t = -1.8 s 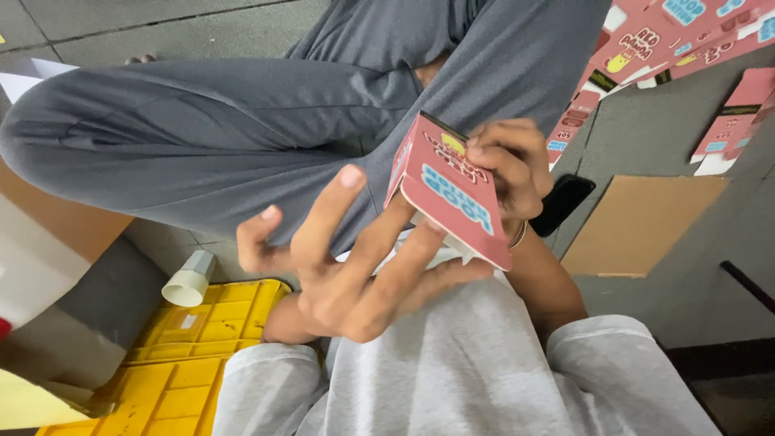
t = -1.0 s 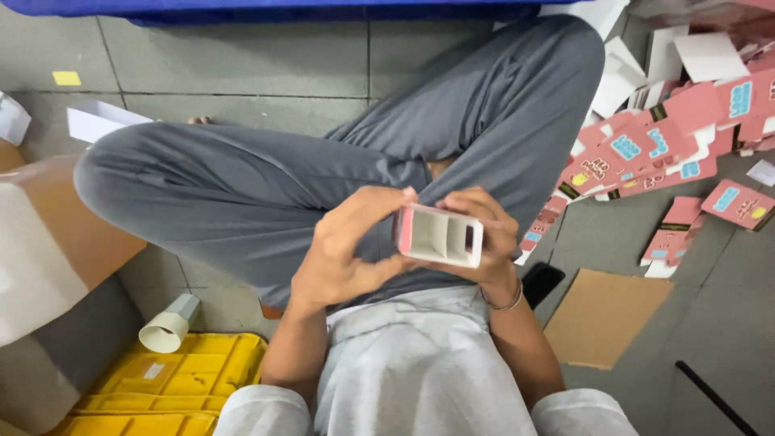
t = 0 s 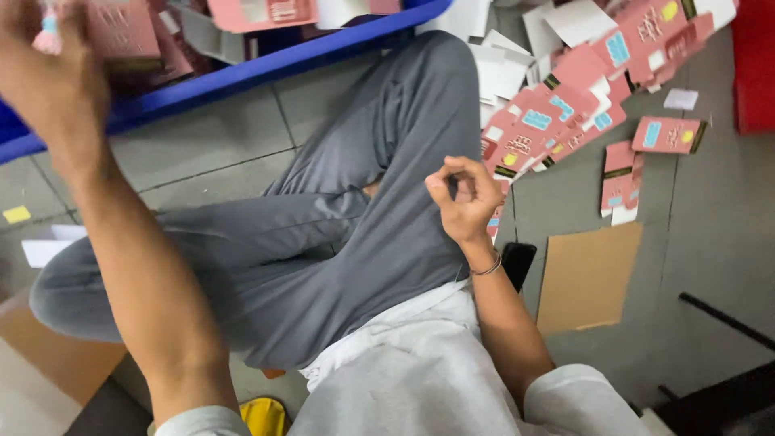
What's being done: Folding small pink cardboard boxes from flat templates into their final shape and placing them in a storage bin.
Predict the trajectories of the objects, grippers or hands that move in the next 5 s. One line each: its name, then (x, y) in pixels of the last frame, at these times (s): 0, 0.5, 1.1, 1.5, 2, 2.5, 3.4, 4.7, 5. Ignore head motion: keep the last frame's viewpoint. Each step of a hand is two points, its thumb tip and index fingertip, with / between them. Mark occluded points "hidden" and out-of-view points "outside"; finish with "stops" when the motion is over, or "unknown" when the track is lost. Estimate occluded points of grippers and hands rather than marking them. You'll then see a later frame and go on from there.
pink cardboard box: (119, 33) outside stops
pink cardboard box: (523, 131) (523, 131) (533, 120) (537, 126) (629, 138) (487, 202) (397, 168) (391, 259) (395, 260)
left hand: (59, 10)/(42, 2) (253, 151)/(244, 150) (403, 195)/(400, 191) (420, 230)/(413, 215) (415, 237)/(409, 225) (440, 277)/(413, 185) (376, 214)/(347, 167) (361, 269)/(339, 227) (371, 298)/(372, 234)
right hand: (435, 180)/(450, 162) (536, 124)/(559, 113) (476, 137)/(559, 125) (487, 135)/(571, 126) (557, 138)/(674, 151) (452, 263)/(525, 160) (473, 164)/(372, 213) (397, 277)/(435, 228) (397, 266)/(424, 225)

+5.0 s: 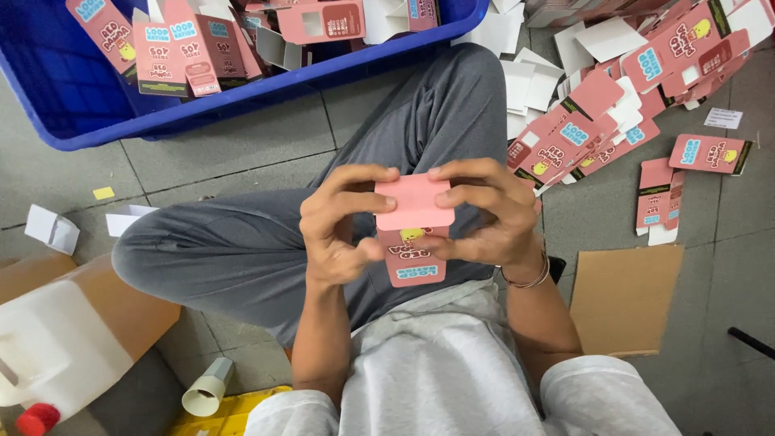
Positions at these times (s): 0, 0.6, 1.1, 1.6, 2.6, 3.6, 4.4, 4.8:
pink cardboard box: (414, 226) (416, 221) (427, 225) (462, 236) (476, 186) (502, 165) (487, 168) (465, 187)
white cardboard insert: hidden hidden hidden hidden hidden (556, 170) (415, 175) (432, 182)
left hand: (390, 251)/(395, 203) (395, 191)/(399, 187) (421, 207)/(422, 185) (458, 218)/(462, 189) (466, 197)/(456, 165) (476, 223)/(474, 144) (438, 215)/(421, 142) (446, 219)/(431, 144)
right hand: (416, 236)/(441, 198) (412, 232)/(430, 184) (423, 230)/(445, 189) (460, 226)/(481, 196) (546, 78)/(549, 95) (571, 158)/(585, 138) (454, 189)/(522, 154) (426, 212)/(470, 178)

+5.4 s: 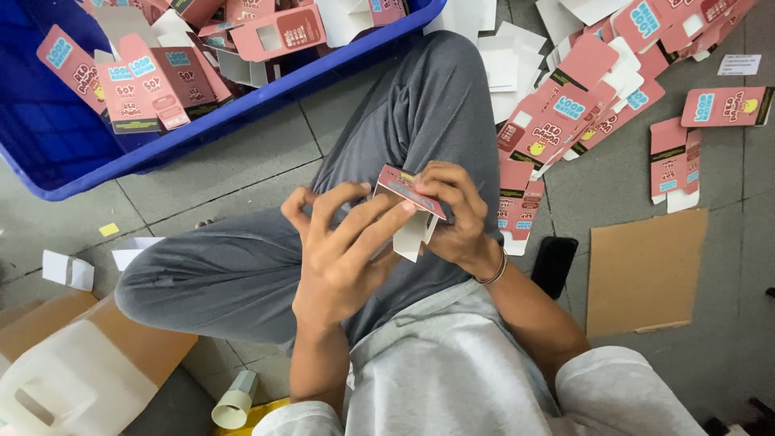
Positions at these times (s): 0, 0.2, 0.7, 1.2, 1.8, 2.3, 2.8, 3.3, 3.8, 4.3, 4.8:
pink cardboard box: (409, 206) (409, 202) (391, 211) (388, 218) (391, 220) (392, 214) (403, 196) (382, 187) (161, 12) outside outside
white cardboard insert: (409, 230) (413, 224) hidden hidden hidden (402, 233) (416, 204) (386, 187) hidden hidden hidden
pink cardboard box: (555, 121) (555, 121) (555, 121) (555, 121) (555, 121) (555, 121) (555, 121) (555, 121) (555, 121) (545, 110) (565, 106)
left hand: (402, 220)/(417, 202) (397, 223)/(422, 205) (402, 265)/(398, 233) (392, 255)/(405, 236) (389, 249)/(411, 232) (377, 252)/(388, 235) (396, 249)/(392, 230) (370, 237)/(339, 164) (147, 50)/(118, 27) (256, 131)/(233, 106) (322, 166)/(296, 135)
right hand: (395, 237)/(417, 182) (397, 237)/(415, 180) (394, 215)/(404, 199) (400, 226)/(406, 208) (400, 230)/(406, 212) (391, 225)/(403, 204) (396, 216)/(416, 181) (374, 232)/(409, 158) (511, 155)/(510, 164) (500, 125)/(576, 117) (512, 135)/(605, 118)

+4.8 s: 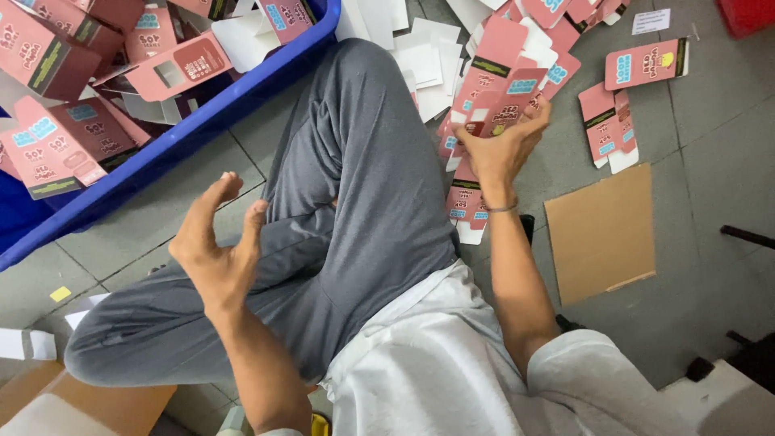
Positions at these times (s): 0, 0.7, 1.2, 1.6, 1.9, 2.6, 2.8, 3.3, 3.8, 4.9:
pink cardboard box: (503, 91) (437, 226) (364, 229) (320, 204) (325, 202) (329, 230) (333, 239) (332, 261) stops
left hand: (265, 199)/(231, 174) (386, 298)/(381, 197) (365, 285)/(337, 186) (372, 228)/(314, 190) (331, 269)/(293, 182) (321, 259)/(287, 204) (319, 265)/(313, 227) (310, 271)/(286, 239) (326, 261)/(315, 242) (330, 261)/(326, 248)
right hand: (460, 127)/(541, 96) (402, 257)/(485, 163) (394, 277)/(452, 162) (348, 217)/(347, 213) (346, 227)/(369, 193) (349, 259)/(348, 204) (343, 263)/(353, 210) (350, 271)/(379, 225) (348, 260)/(350, 226) (346, 259)/(355, 238)

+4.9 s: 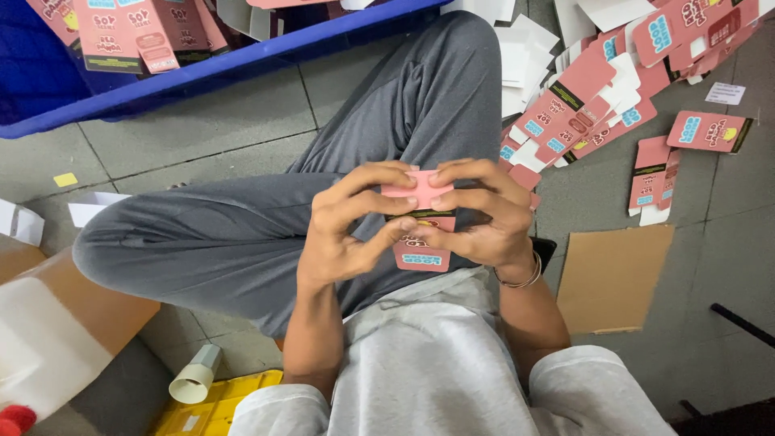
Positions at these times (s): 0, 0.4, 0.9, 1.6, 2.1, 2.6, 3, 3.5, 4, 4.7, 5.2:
pink cardboard box: (421, 220) (415, 242) (411, 194) (455, 161) (476, 158) (476, 158) (476, 158) (476, 158) (476, 158) (459, 194) (455, 222)
white cardboard insert: hidden hidden hidden outside (505, 104) (413, 187) (406, 203) (423, 220) (410, 184) (437, 195) (442, 226)
left hand: (413, 217)/(415, 203) (371, 222)/(381, 175) (392, 220)/(379, 168) (428, 179)/(414, 161) (402, 173)/(405, 135) (365, 226)/(405, 158) (392, 251)/(403, 182) (415, 245)/(421, 212) (408, 205)/(405, 140) (441, 224)/(456, 179) (429, 241)/(447, 218)
right hand: (415, 222)/(436, 203) (414, 227)/(440, 148) (467, 152)/(440, 118) outside (537, 111)/(549, 92) (444, 185)/(451, 171) (424, 200)/(433, 191) (434, 199)/(439, 201) (450, 189)/(517, 132) (414, 214)/(459, 179) (420, 213)/(455, 195)

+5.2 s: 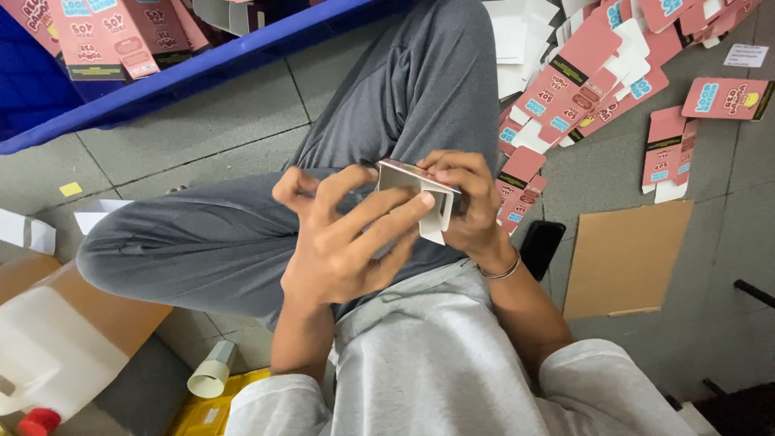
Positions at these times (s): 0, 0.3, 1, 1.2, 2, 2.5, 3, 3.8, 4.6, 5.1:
pink cardboard box: (419, 196) (412, 201) (397, 203) (378, 193) (153, 85) outside hidden hidden hidden hidden
white cardboard insert: (424, 206) (428, 212) (423, 209) (409, 198) hidden hidden hidden hidden hidden hidden
pink cardboard box: (562, 87) (562, 87) (562, 87) (562, 87) (562, 87) (562, 87) (561, 79) (603, 111) (402, 143) (390, 164)
left hand: (413, 222)/(427, 196) (433, 240)/(427, 202) (421, 257)/(405, 230) (384, 245)/(295, 168) (251, 143)/(172, 93) (59, 60)/outside (256, 129)/(227, 104) (425, 190)/(404, 118) (400, 170)/(359, 89) (360, 173)/(352, 93)
right hand: (408, 195)/(440, 173) (405, 204)/(438, 182) (397, 220)/(444, 186) (381, 220)/(430, 191) (403, 159)/(419, 121) (462, 132)/(465, 127) (515, 94)/(598, 109) (507, 162)/(585, 77) (431, 198)/(502, 78) (396, 197)/(432, 112)

